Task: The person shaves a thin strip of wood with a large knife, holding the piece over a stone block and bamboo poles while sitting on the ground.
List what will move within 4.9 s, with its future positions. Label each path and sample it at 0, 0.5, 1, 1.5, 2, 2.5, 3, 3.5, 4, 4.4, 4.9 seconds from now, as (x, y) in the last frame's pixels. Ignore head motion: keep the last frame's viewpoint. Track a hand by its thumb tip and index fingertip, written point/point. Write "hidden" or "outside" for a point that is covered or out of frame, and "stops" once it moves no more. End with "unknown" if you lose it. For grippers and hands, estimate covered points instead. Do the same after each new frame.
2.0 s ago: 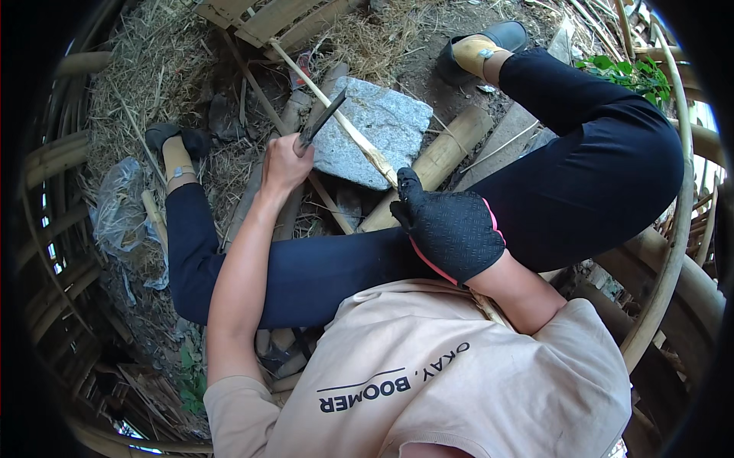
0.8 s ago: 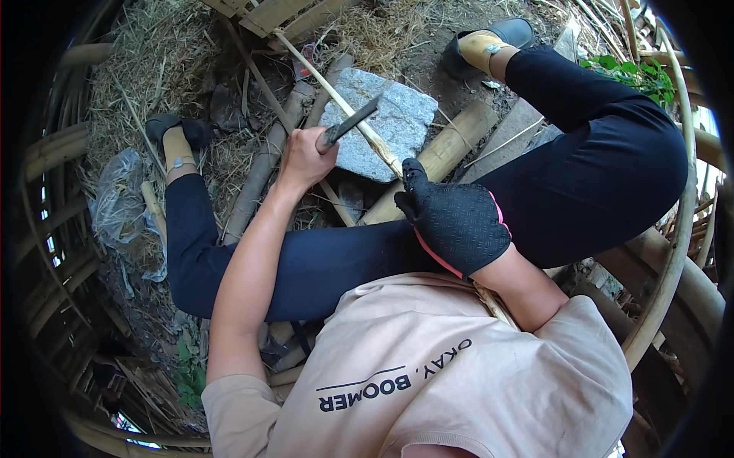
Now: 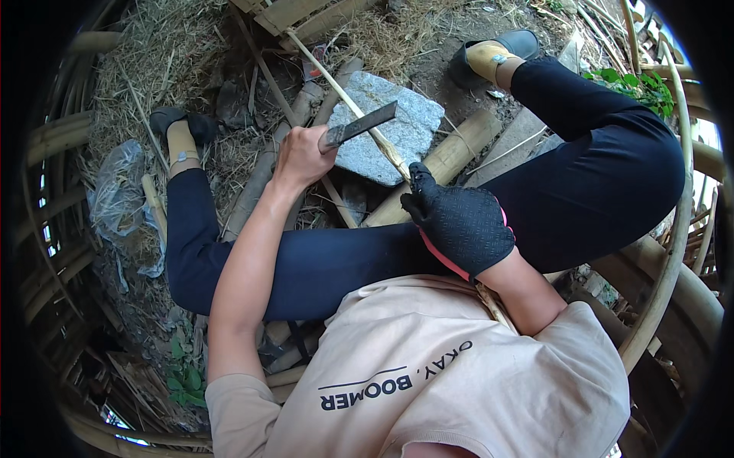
large knife: (356, 126) (358, 124) (351, 119) (349, 125) (344, 116) (352, 123) (352, 123) (342, 116) (340, 115) (328, 109) (341, 117)
left hand: (332, 138)/(323, 142) (334, 133)/(325, 139) (330, 134)/(322, 140) (336, 137)/(326, 144) (325, 131)/(316, 137) (335, 135)/(325, 140) (333, 138)/(323, 140) (330, 134)/(319, 138) (323, 133)/(312, 135) (317, 129)/(307, 133) (323, 135)/(313, 136)
right hand: (417, 203)/(425, 181) (412, 210)/(418, 172) (412, 210)/(418, 173) (411, 211)/(417, 174) (409, 206)/(416, 168) (415, 208)/(424, 181) (412, 209)/(420, 184) (414, 202)/(424, 188) (411, 207)/(417, 182) (414, 206)/(423, 191) (414, 205)/(425, 196)

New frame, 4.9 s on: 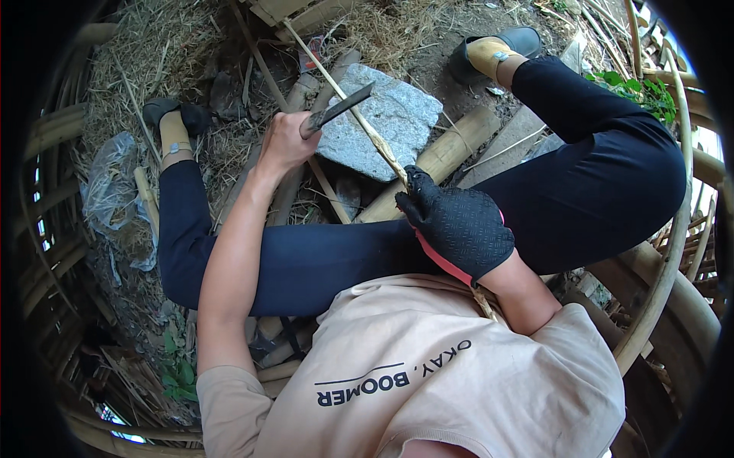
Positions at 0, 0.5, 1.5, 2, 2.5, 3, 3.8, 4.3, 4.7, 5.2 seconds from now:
large knife: (336, 110) (317, 99) (334, 104) (332, 103) (335, 108) (323, 101) (327, 97) (326, 94) (290, 89) (315, 89)
left hand: (317, 128)/(307, 130) (303, 120)/(295, 125) (320, 120)/(309, 123) (311, 117)/(302, 120) (314, 118)/(305, 121) (308, 114)/(297, 120) (312, 115)/(302, 118) (308, 114)/(297, 117) (278, 111)/(272, 115) (290, 110)/(283, 112)
right hand: (409, 203)/(420, 194) (406, 202)/(417, 189) (405, 202)/(416, 189) (407, 200)/(418, 188) (408, 206)/(417, 191) (410, 207)/(420, 194) (408, 208)/(415, 186) (410, 209)/(418, 190) (403, 212)/(408, 174) (408, 210)/(412, 170)

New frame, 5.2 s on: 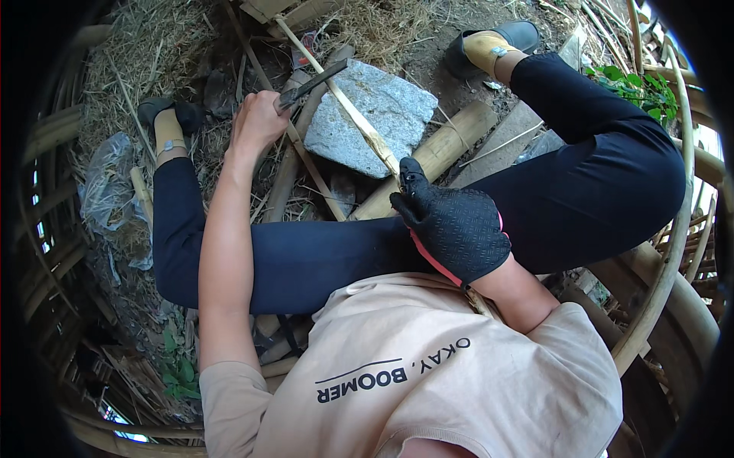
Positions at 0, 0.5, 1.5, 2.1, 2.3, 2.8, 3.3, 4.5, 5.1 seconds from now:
large knife: (310, 85) (283, 91) (322, 92) (328, 89) (305, 85) (301, 84) (299, 82) (302, 85) (279, 72)
left hand: (285, 107)/(278, 109) (265, 113)/(259, 114) (296, 108)/(288, 111) (304, 107)/(295, 109) (294, 101)/(287, 104) (285, 103)/(277, 106) (279, 105)/(272, 109) (277, 105)/(271, 107) (268, 101)/(260, 105)

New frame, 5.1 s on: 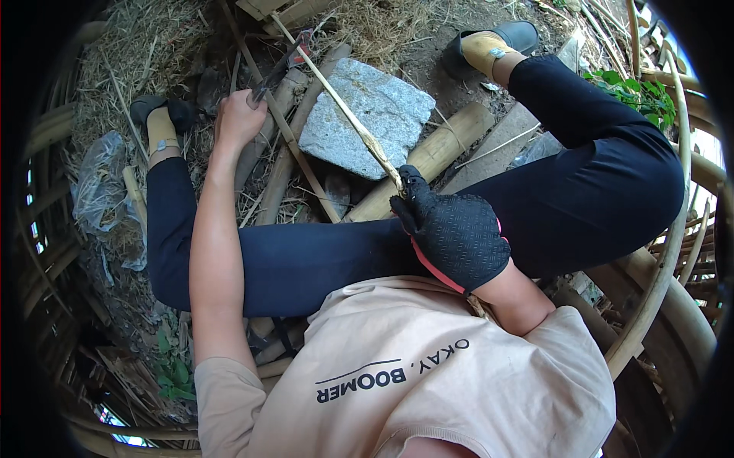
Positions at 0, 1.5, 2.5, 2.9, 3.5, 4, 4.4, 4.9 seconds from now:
large knife: (276, 69) (353, 113) (352, 106) (344, 106) (345, 102) (348, 111) (347, 106) (342, 111)
left hand: (265, 99)/(256, 103) (322, 132)/(310, 132) (322, 120)/(311, 121) (311, 118)/(302, 122) (321, 118)/(310, 122) (318, 122)/(305, 127) (315, 122)/(306, 127) (311, 128)/(300, 131)
right hand: (407, 209)/(415, 178) (396, 199)/(406, 169) (397, 196)/(405, 169) (400, 198)/(407, 172) stops

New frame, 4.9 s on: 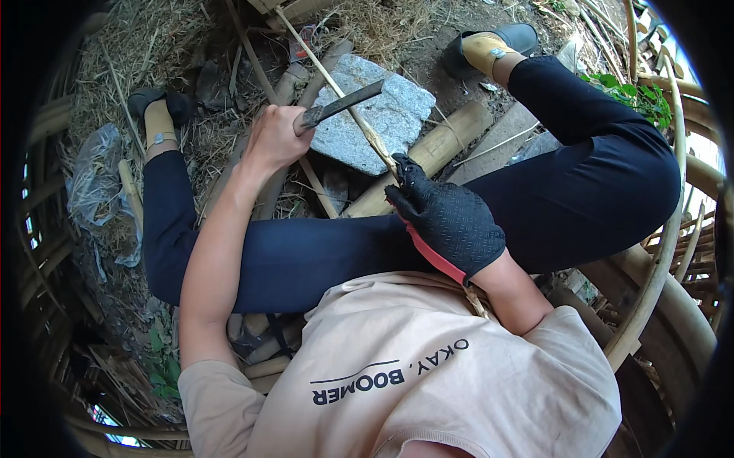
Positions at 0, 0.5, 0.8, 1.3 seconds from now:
large knife: (338, 106) (333, 100) (339, 102) (308, 84)
left hand: (307, 123)/(296, 126) (304, 116)/(294, 120) (308, 120)/(300, 123) (296, 109)/(288, 112)
right hand: (397, 197)/(404, 174) (391, 197)/(395, 161) (398, 194)/(401, 170) (393, 201)/(396, 163)

